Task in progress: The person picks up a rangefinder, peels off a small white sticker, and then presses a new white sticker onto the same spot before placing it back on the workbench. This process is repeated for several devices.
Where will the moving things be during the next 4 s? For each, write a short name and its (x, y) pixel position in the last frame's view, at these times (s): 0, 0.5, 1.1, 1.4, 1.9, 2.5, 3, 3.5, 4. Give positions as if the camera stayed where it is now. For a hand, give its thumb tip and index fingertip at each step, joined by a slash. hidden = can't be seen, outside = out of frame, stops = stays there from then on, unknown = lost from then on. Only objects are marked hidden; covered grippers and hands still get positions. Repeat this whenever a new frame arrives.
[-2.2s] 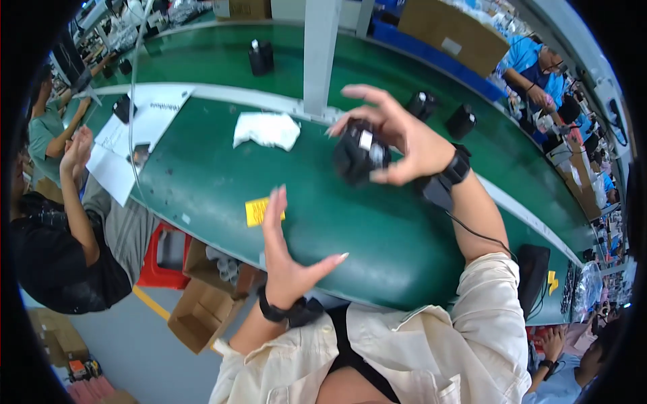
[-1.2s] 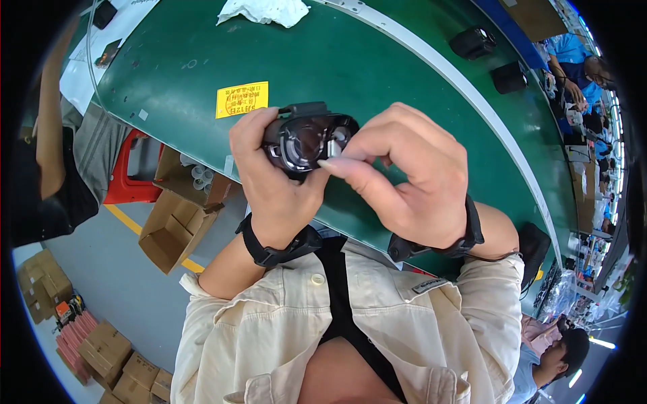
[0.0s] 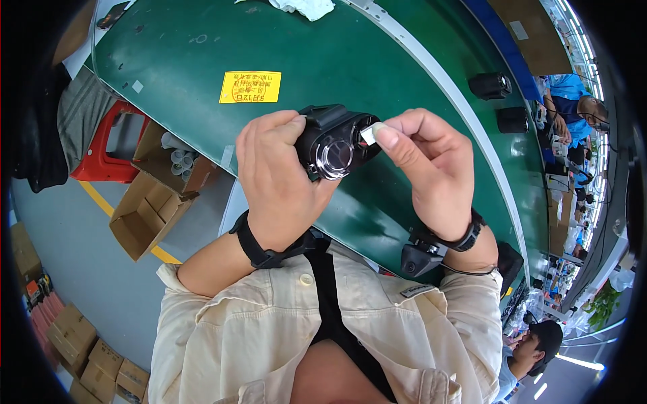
black rangefinder: (337, 143) (344, 143) (343, 142) (334, 145) (326, 142) (312, 138) (291, 139) (416, 121) (495, 73)
left hand: (334, 156)/(302, 113) (345, 148)/(316, 100) (349, 153)/(320, 109) (341, 152)/(311, 113) (345, 151)/(306, 113) (341, 152)/(297, 108) (281, 131)/(246, 100) (338, 90)/(308, 34) (384, 101)/(375, 48)
right hand: (375, 138)/(374, 137) (388, 138)/(386, 124) (383, 120)/(376, 77) (372, 108)/(327, 88) (366, 109)/(324, 93) (358, 97)/(319, 81) (287, 117)/(265, 108) (358, 54)/(341, 48) (488, 53)/(485, 58)

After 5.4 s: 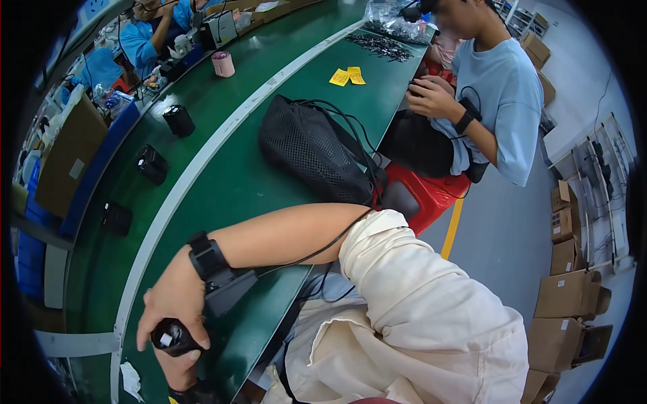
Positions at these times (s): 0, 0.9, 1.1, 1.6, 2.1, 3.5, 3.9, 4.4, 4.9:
black rangefinder: (175, 337) (136, 336) (137, 334) (142, 333) (143, 327) (133, 326) (160, 328) (150, 328) (147, 329)
left hand: (192, 349)/(162, 310) (186, 317)/(146, 307) (186, 317)/(148, 309) (184, 317)/(150, 310) (188, 316)/(153, 309) (196, 316)/(150, 310) (220, 323)/(165, 305) (211, 316)/(156, 312) (207, 317)/(156, 313)
right hand: (208, 347)/(151, 348) (182, 330)/(163, 316) (177, 323)/(166, 314) (169, 311)/(156, 305) (171, 311)/(162, 302) (151, 299)/(149, 306) (151, 303)/(147, 306) (179, 320)/(161, 316) (184, 326)/(164, 320)

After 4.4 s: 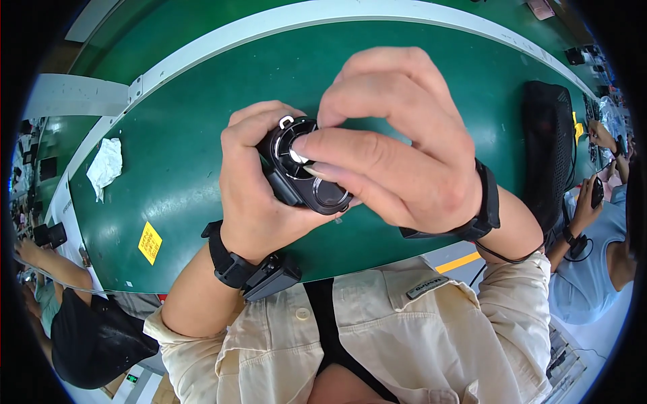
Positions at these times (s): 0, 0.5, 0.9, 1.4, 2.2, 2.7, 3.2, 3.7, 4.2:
black rangefinder: (305, 165) (288, 158) (299, 159) (292, 155) (295, 156) (285, 143) (281, 112) (290, 112) outside
left hand: (356, 186)/(289, 115) (343, 178)/(276, 114) (347, 183)/(279, 110) (340, 172)/(273, 108) (347, 184)/(279, 113) (340, 185)/(260, 93) (333, 160)/(258, 62) (323, 155)/(274, 81) (300, 130)/(205, 54)
right hand: (332, 168)/(315, 140) (319, 177)/(305, 147) (333, 165)/(315, 135) (332, 166)/(311, 135) (335, 171)/(309, 140) (316, 207)/(294, 66) (304, 154)/(288, 53) (302, 153)/(286, 59) outside

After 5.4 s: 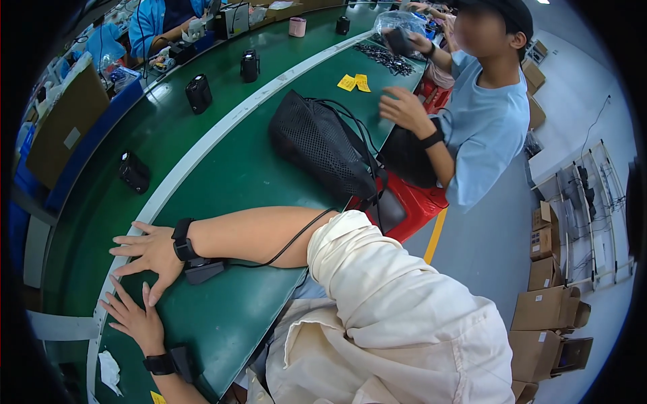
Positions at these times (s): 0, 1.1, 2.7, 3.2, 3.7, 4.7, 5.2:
black rangefinder: (68, 370) (68, 370) (72, 360) hidden (103, 395) (171, 308) (153, 315)
left hand: (140, 290)/(111, 280) (156, 287)/(124, 277) (68, 353)/(74, 376) unknown
right hand: (157, 308)/(120, 274) (161, 292)/(126, 261) (167, 266)/(150, 257) (145, 284)/(138, 272) (121, 275)/(117, 262) (209, 320)/(160, 282) (189, 304)/(151, 276)

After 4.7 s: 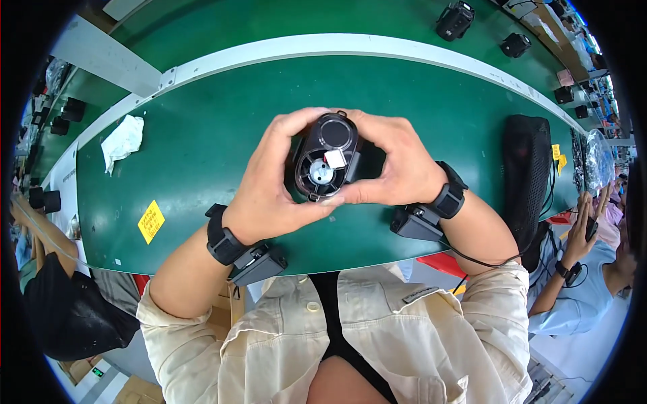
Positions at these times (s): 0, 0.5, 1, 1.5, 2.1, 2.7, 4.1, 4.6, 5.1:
black rangefinder: (328, 157) (295, 141) (329, 163) (313, 148) (315, 151) (310, 146) (312, 145) (343, 169) (360, 192)
left hand: (335, 199)/(320, 100) (340, 192)/(292, 101) (334, 197)/(311, 113) (319, 160)/(310, 109) (336, 165)/(314, 113) (322, 159)/(306, 113) (314, 154)/(300, 112) (358, 205)/(330, 131) (355, 223)/(350, 154)
right hand: (337, 203)/(323, 112) (348, 173)/(324, 97) (348, 210)/(316, 125) (333, 183)/(352, 144) (350, 140)/(349, 137) (344, 141)/(346, 124) (343, 159)/(339, 130) (367, 159)/(343, 128) (362, 193)/(332, 170)

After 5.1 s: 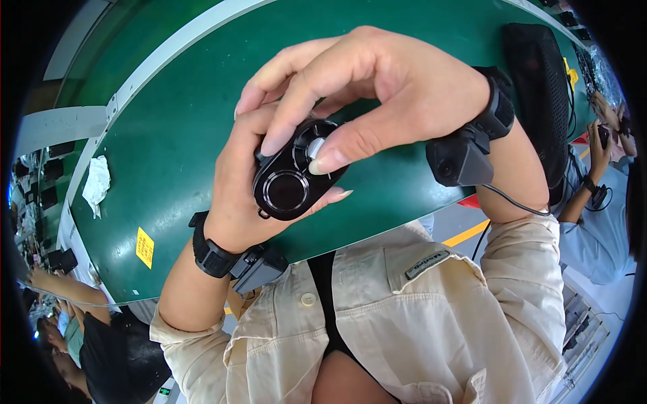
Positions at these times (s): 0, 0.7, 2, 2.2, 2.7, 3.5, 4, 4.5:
black rangefinder: (298, 170) (272, 161) (278, 176) (286, 173) (272, 157) (283, 142) (257, 144) (232, 111)
left hand: (339, 192)/(300, 112) (322, 174)/(251, 110) (329, 190)/(284, 113) (334, 193)/(288, 119) (322, 175)/(257, 107) (272, 164)/(242, 87) (238, 120)/(233, 88) (184, 99)/(201, 67)
right hand: (324, 160)/(272, 144) (334, 114)/(324, 104) (376, 179)/(372, 159) (366, 183)/(365, 154) (336, 110)/(315, 77) (302, 195)/(226, 71) (269, 185)/(218, 75) (250, 157)/(212, 48)

